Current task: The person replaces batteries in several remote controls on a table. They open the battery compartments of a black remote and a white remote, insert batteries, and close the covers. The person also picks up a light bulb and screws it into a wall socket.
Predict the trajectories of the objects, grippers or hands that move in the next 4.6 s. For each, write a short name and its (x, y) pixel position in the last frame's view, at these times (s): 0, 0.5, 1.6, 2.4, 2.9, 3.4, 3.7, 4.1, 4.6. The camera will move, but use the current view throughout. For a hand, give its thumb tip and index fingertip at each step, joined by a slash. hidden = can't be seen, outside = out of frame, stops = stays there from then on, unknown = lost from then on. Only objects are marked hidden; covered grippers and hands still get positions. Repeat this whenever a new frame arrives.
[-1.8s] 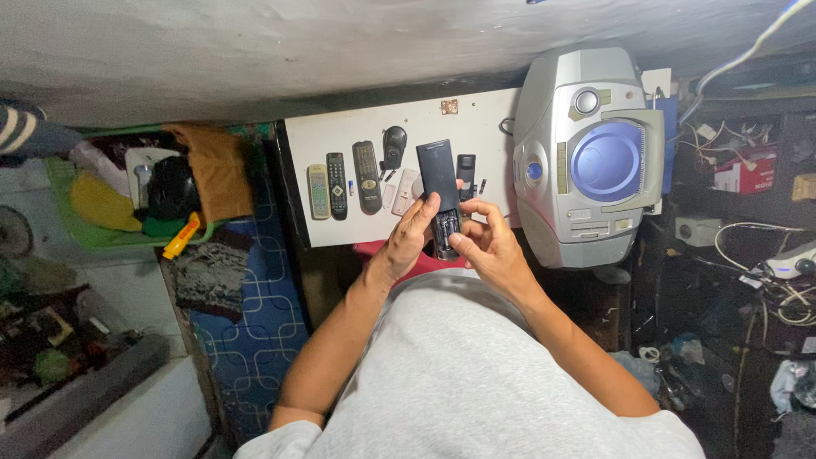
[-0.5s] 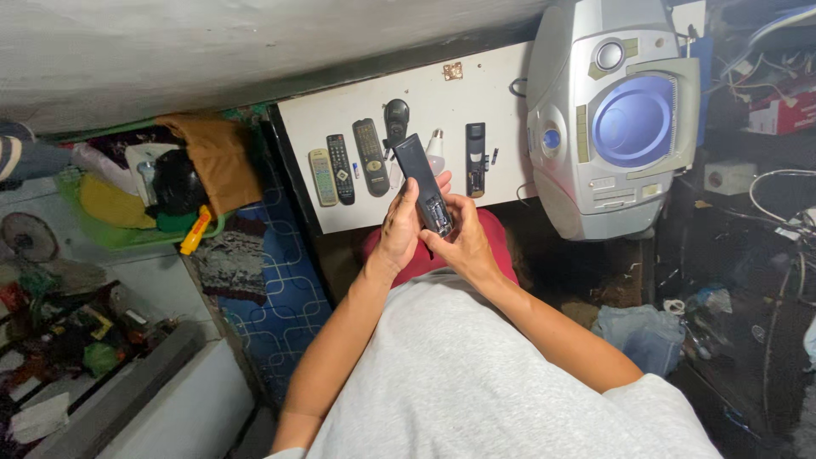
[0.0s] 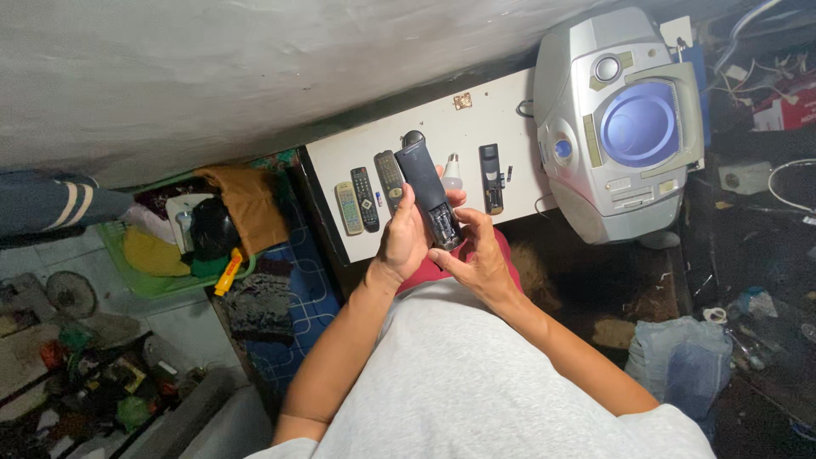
black remote with red power button: (428, 195) (443, 192) (407, 184) (424, 199) (506, 128) (505, 111) (516, 120) stops
long black remote with colored buttons: (491, 179) (491, 179) (491, 179) (491, 179) (491, 179) (491, 179) (491, 179) (495, 154) (476, 174)
left hand: (401, 184)/(441, 169) (443, 200)/(450, 184) (394, 178)/(429, 166) (428, 208)/(421, 199) (427, 228)/(420, 204) (417, 239)/(410, 219) (422, 231)/(416, 212) (432, 231)/(427, 211) (436, 222)/(433, 208)
right hand: (432, 256)/(457, 212) (466, 228)/(450, 213) (420, 275)/(418, 248) (427, 241)/(443, 198) (497, 160)/(517, 138) (502, 142)/(519, 120) (516, 142)/(529, 126) (483, 192)/(508, 183) (462, 212)/(472, 209)

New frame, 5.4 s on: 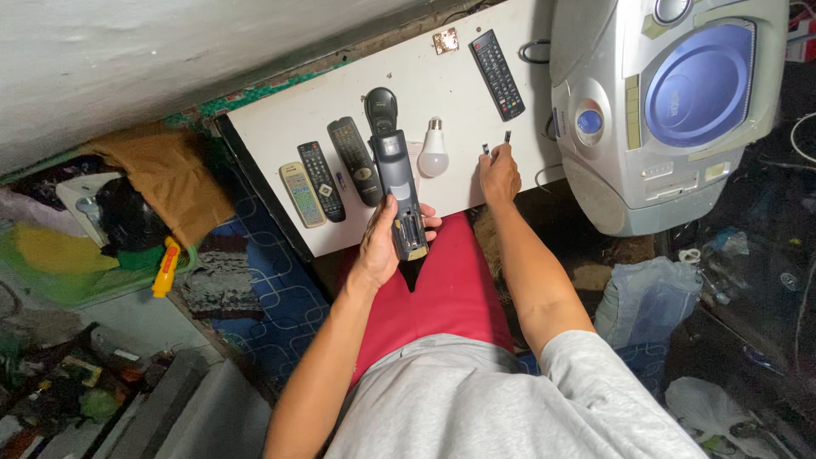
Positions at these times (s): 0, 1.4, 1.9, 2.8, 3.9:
long black remote with colored buttons: (399, 194) outside outside hidden (355, 391)
small black battery: (486, 150) outside outside outside (367, 390)
left hand: (388, 196)/(417, 199) (319, 431)/(407, 402) (325, 436)/(408, 406) outside/(373, 436) (375, 325)/(391, 276)
right hand: (484, 159)/(497, 157) outside outside outside (477, 238)/(475, 209)

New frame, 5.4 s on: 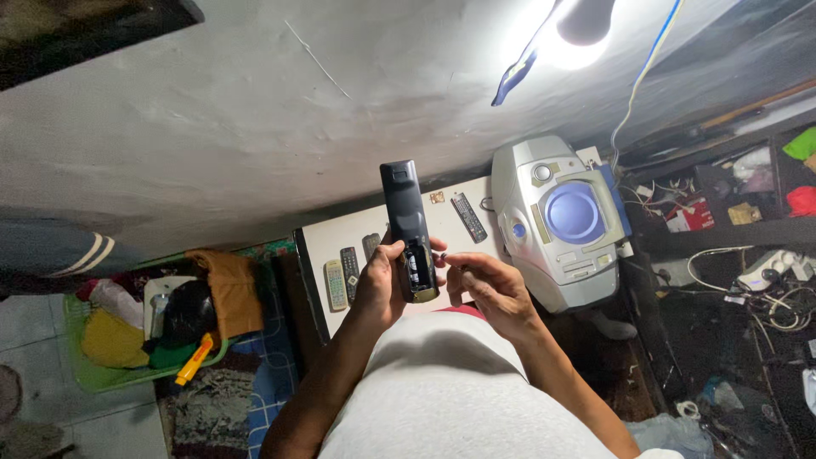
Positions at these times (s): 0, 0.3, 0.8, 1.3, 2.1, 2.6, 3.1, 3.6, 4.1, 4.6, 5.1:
long black remote with colored buttons: (409, 231) (419, 245) (439, 246) (443, 246) (448, 244) (446, 249) (442, 246) (430, 245) (433, 264) (422, 246) (410, 199)
small black battery: (413, 269) (421, 284) (432, 293) (428, 297) (428, 284) (427, 288) (429, 296) hidden hidden hidden hidden
small black battery: (441, 259) (433, 291) (440, 295) (436, 298) (437, 284) (436, 288) (437, 295) hidden hidden hidden hidden
left hand: (400, 243)/(425, 230) (406, 256)/(427, 235) (422, 268)/(450, 263) (422, 273)/(439, 249) (433, 294)/(427, 245) (431, 300)/(424, 247) (416, 270)/(436, 260) (423, 272)/(430, 258) (418, 272)/(422, 278) (444, 293)/(427, 275) (425, 305)/(419, 293)
right hand: (466, 281)/(449, 263) (454, 320)/(437, 295) (445, 324)/(430, 304) (438, 319)/(460, 296) (439, 315)/(449, 256) (435, 320)/(443, 263) (443, 312)/(452, 262) (436, 310)/(440, 277) (446, 315)/(435, 315) (452, 306)/(467, 283) (462, 247)/(481, 236)

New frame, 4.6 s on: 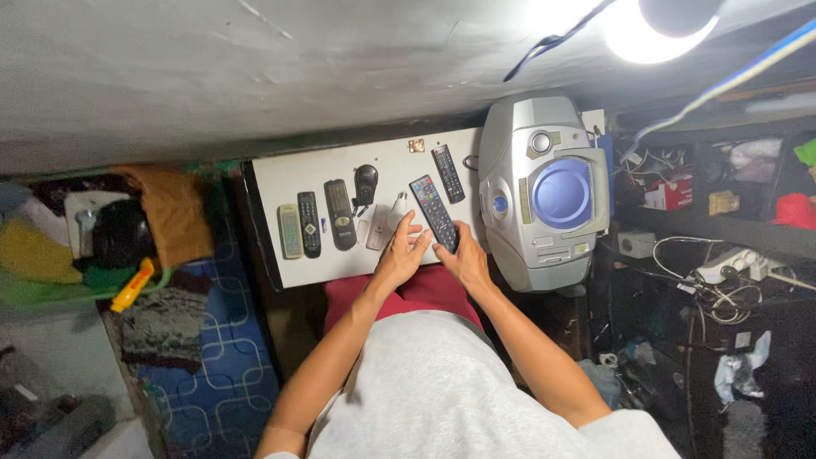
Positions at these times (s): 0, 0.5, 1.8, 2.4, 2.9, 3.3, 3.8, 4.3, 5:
long black remote with colored buttons: (435, 214) (446, 142) (464, 129) (466, 160) stops
white remote: (379, 227) (379, 227) (379, 227) (379, 227) (408, 171) (403, 176) (384, 219) (361, 205) (359, 201)
left hand: (430, 234)/(412, 210) (405, 241)/(399, 226) (408, 254)/(404, 244) (407, 252)/(404, 243) (398, 257)/(398, 251) (393, 244)/(393, 240) (398, 239)/(396, 234) (370, 225)/(372, 225) (364, 222)/(367, 224)
right hand: (435, 247)/(455, 223) (451, 176)/(473, 166) (463, 159)/(485, 158) (427, 210)/(435, 208) (403, 211)/(423, 207) (400, 214)/(417, 210) (400, 258)/(396, 255) (392, 186)/(402, 191) (392, 190)/(401, 188)

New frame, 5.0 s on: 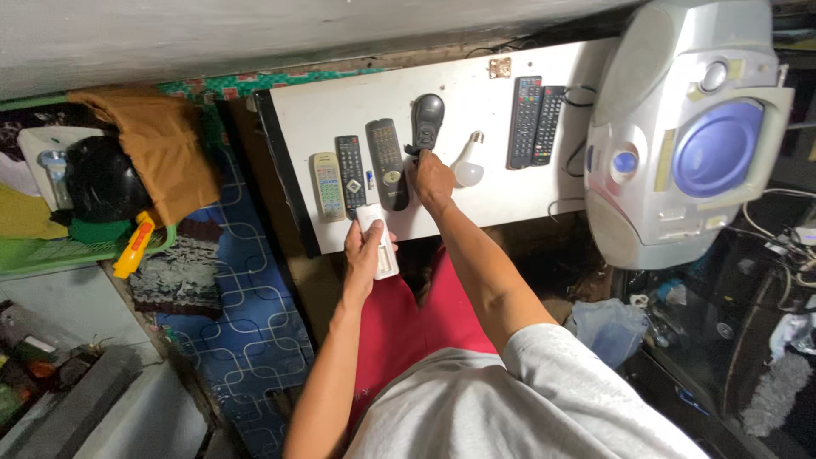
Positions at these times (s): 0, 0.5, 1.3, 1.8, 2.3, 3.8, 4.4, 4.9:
white remote: (377, 241) (388, 268) (466, 392) (471, 390) (480, 397) (501, 419) (511, 418) (508, 413)
small black and blue battery: hidden (450, 243) (485, 340) (493, 345) (503, 341) (467, 373) (482, 404) (479, 399)
small black and blue battery: hidden hidden (510, 323) (516, 339) (525, 344) hidden hidden hidden
left hand: (380, 223)/(382, 221) (380, 248)/(389, 222) (436, 330)/(460, 289) (430, 324)/(456, 283) (433, 329)/(459, 284) (450, 351)/(477, 294) (458, 347)/(490, 306) (456, 343)/(487, 299)
right hand: (412, 164)/(423, 161) (457, 244)/(442, 229) (503, 339)/(494, 319) (515, 368)/(494, 314) (526, 369)/(502, 314) (491, 387)/(473, 365) (485, 402)/(492, 389) (482, 389)/(490, 386)

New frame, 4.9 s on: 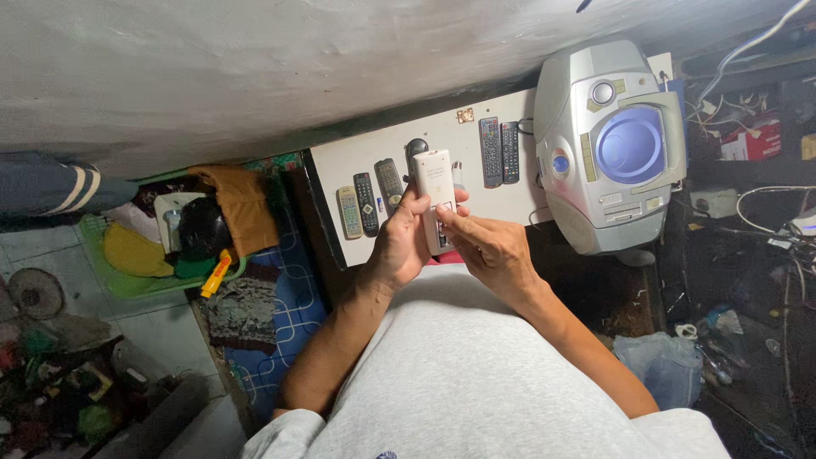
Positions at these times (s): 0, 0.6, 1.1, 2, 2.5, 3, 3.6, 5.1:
white remote: (437, 200) (429, 199) (424, 197) (430, 195) (432, 199) (418, 193) (418, 195) (412, 187)
small black and blue battery: (441, 232) (434, 227) (426, 226) (436, 226) (434, 231) (421, 221) (423, 224) (419, 218)
small black and blue battery: hidden hidden hidden hidden hidden (474, 226) (479, 232) (428, 216)
left hand: (421, 195)/(446, 175) (424, 198)/(438, 174) (424, 204)/(435, 179) (427, 200)/(444, 175) (422, 188)/(444, 183) (416, 195)/(429, 170) stops
right hand: (446, 232)/(438, 207) (442, 232)/(433, 199) (461, 216)/(458, 191) (447, 237)/(435, 203) (439, 240)/(430, 213) (468, 234)/(452, 199) (490, 224)/(482, 212) (429, 236)/(450, 188)

